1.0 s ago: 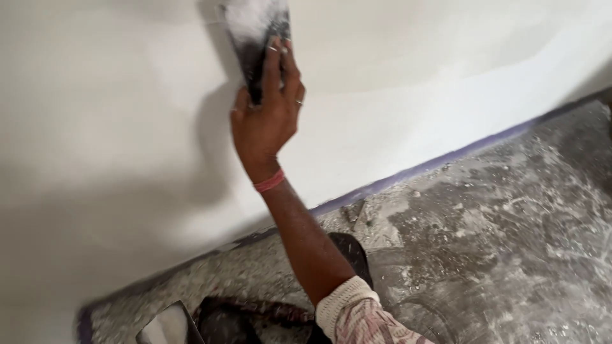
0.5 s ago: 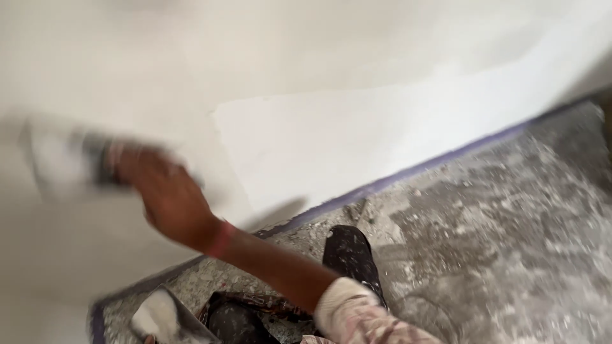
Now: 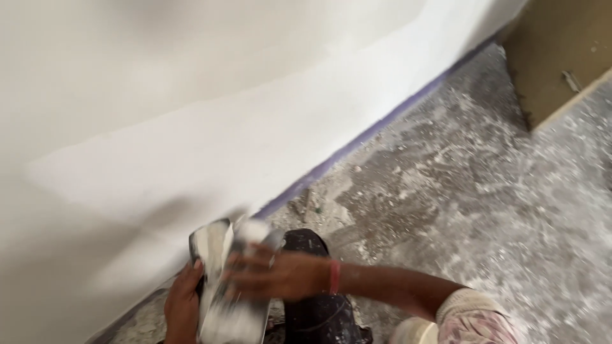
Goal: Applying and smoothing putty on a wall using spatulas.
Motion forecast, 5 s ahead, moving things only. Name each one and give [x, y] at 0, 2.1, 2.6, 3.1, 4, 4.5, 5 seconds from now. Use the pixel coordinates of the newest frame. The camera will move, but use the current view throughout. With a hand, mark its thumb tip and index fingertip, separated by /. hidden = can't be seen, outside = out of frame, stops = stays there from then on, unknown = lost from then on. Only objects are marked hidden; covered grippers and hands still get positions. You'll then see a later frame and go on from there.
wide dark steel putty blade: [239, 282] [218, 58] outside [170, 321] [355, 133] [425, 19] [312, 43]
long putty-covered steel blade: [210, 253] hidden hidden [157, 289] [294, 184] [259, 192] [228, 199]
right hand: [254, 291]/[227, 295] [232, 100]/[244, 57] [31, 199]/[2, 172] outside [360, 145]/[361, 140] [418, 38]/[422, 23] [314, 75]/[325, 42]

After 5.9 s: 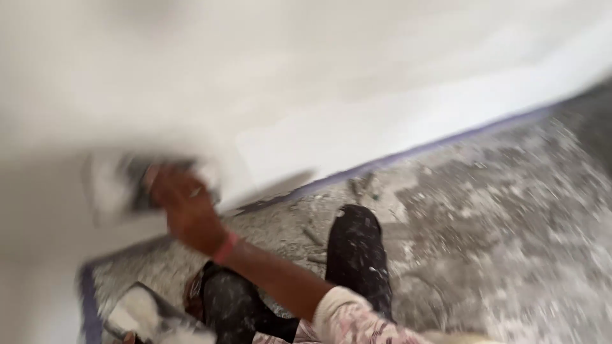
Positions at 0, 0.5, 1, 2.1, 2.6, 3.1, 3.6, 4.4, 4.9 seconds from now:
wide dark steel putty blade: [145, 186] [305, 260] [453, 182] [497, 62] [332, 85] [162, 222] [419, 284] outside outside
long putty-covered steel blade: [283, 206] [264, 232] [425, 162] [320, 148] [187, 281] [242, 272] [314, 261] [286, 248] [335, 255]
right hand: [168, 192]/[152, 174] [313, 267]/[297, 259] [459, 188]/[455, 178] [479, 86]/[509, 66] [322, 111]/[343, 85] [190, 232]/[165, 217] [430, 304]/[418, 282] outside outside

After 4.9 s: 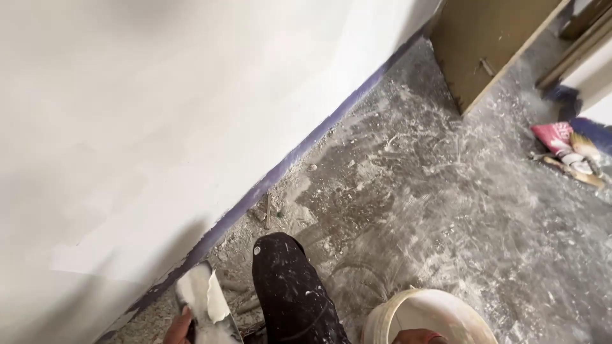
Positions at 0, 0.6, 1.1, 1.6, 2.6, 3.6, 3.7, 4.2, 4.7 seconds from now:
wide dark steel putty blade: [379, 316] [356, 249] [280, 236] [272, 207] [318, 95] [181, 187] [170, 209] [154, 276] [236, 195]
long putty-covered steel blade: [209, 293] [266, 260] [229, 261] [252, 190] [187, 193] outside outside [158, 259] [167, 223]
right hand: [388, 325]/[382, 312] [378, 248]/[366, 238] [287, 239]/[269, 233] [279, 205]/[276, 195] [315, 107]/[314, 98] [175, 201]/[181, 186] [168, 227]/[163, 221] [168, 281]/[137, 272] [242, 201]/[238, 200]

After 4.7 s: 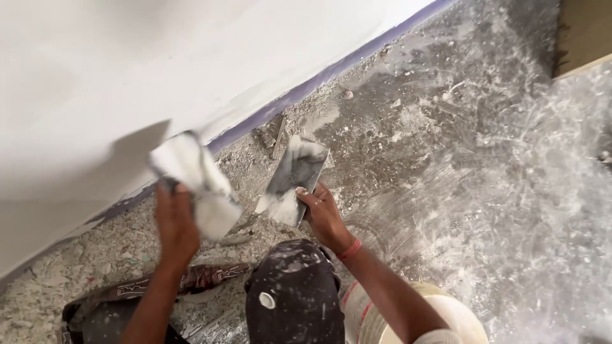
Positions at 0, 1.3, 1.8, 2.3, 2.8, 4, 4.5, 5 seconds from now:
wide dark steel putty blade: [295, 180] [394, 24] [285, 74] [192, 167] outside [193, 219] [220, 134] [141, 141]
long putty-covered steel blade: [195, 184] hidden hidden hidden [166, 265] [107, 326] outside outside
right hand: [299, 192]/[295, 188] [381, 39]/[387, 30] [272, 97]/[283, 83] [183, 206]/[187, 194] [184, 320]/[147, 328] [205, 226]/[193, 224] [216, 153]/[217, 142] [130, 169]/[135, 160]

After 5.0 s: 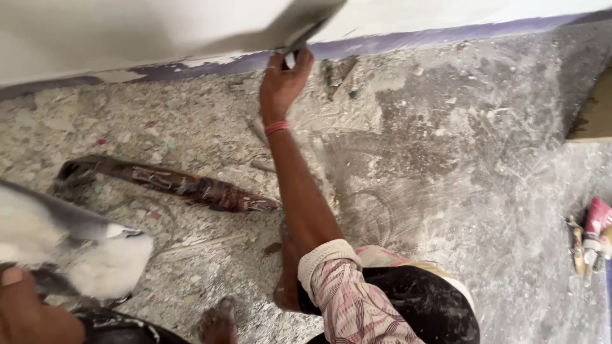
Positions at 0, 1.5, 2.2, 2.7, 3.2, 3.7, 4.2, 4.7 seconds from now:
wide dark steel putty blade: [311, 29] [316, 31] [144, 62] [229, 41] [323, 34] [159, 48] [202, 28] [227, 45]
long putty-covered steel blade: [67, 241] [90, 229] [76, 219] [98, 210] [89, 217] stops
left hand: [37, 287]/[37, 285] [52, 257]/[42, 246] [49, 248]/[46, 238] [66, 229]/[53, 200] [59, 243]/[46, 212] [53, 239]/[46, 225] [54, 238]/[38, 212] [56, 237]/[40, 214]
right hand: [282, 51]/[291, 44] [293, 49]/[312, 35] [128, 92]/[145, 76] [207, 45]/[208, 42] [302, 49]/[315, 41] [140, 80]/[156, 57] [170, 38]/[177, 36] [209, 46]/[208, 38]

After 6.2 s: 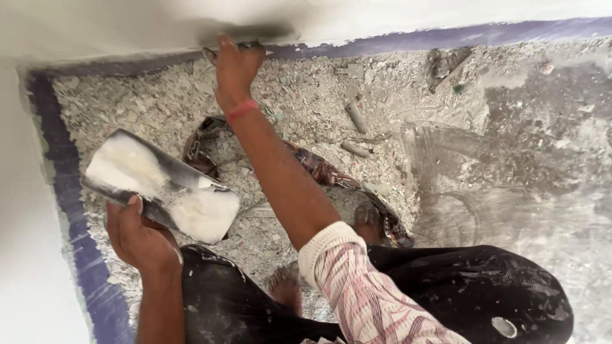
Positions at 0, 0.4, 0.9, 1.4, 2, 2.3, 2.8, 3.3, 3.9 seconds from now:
wide dark steel putty blade: [244, 42] [225, 77] [243, 179] [505, 157] [514, 141] [521, 140] [520, 141] [533, 131] [535, 124]
long putty-covered steel blade: [161, 187] [152, 196] [145, 207] [136, 59] [89, 58] [67, 38] [2, 27] [182, 42] [203, 74]
left hand: [134, 203]/[130, 183] [116, 203]/[121, 190] [102, 205]/[121, 184] [121, 65]/[122, 66] [71, 59]/[77, 60] [46, 42]/[54, 39] outside/[3, 39] [172, 43]/[179, 47] [190, 75]/[198, 72]
right hand: [219, 36]/[228, 36] [218, 135]/[206, 110] [278, 164]/[241, 163] [464, 186]/[467, 171] [470, 176]/[473, 166] [484, 173]/[489, 166] [493, 171]/[496, 160] [492, 170]/[495, 161] [489, 167]/[492, 155]

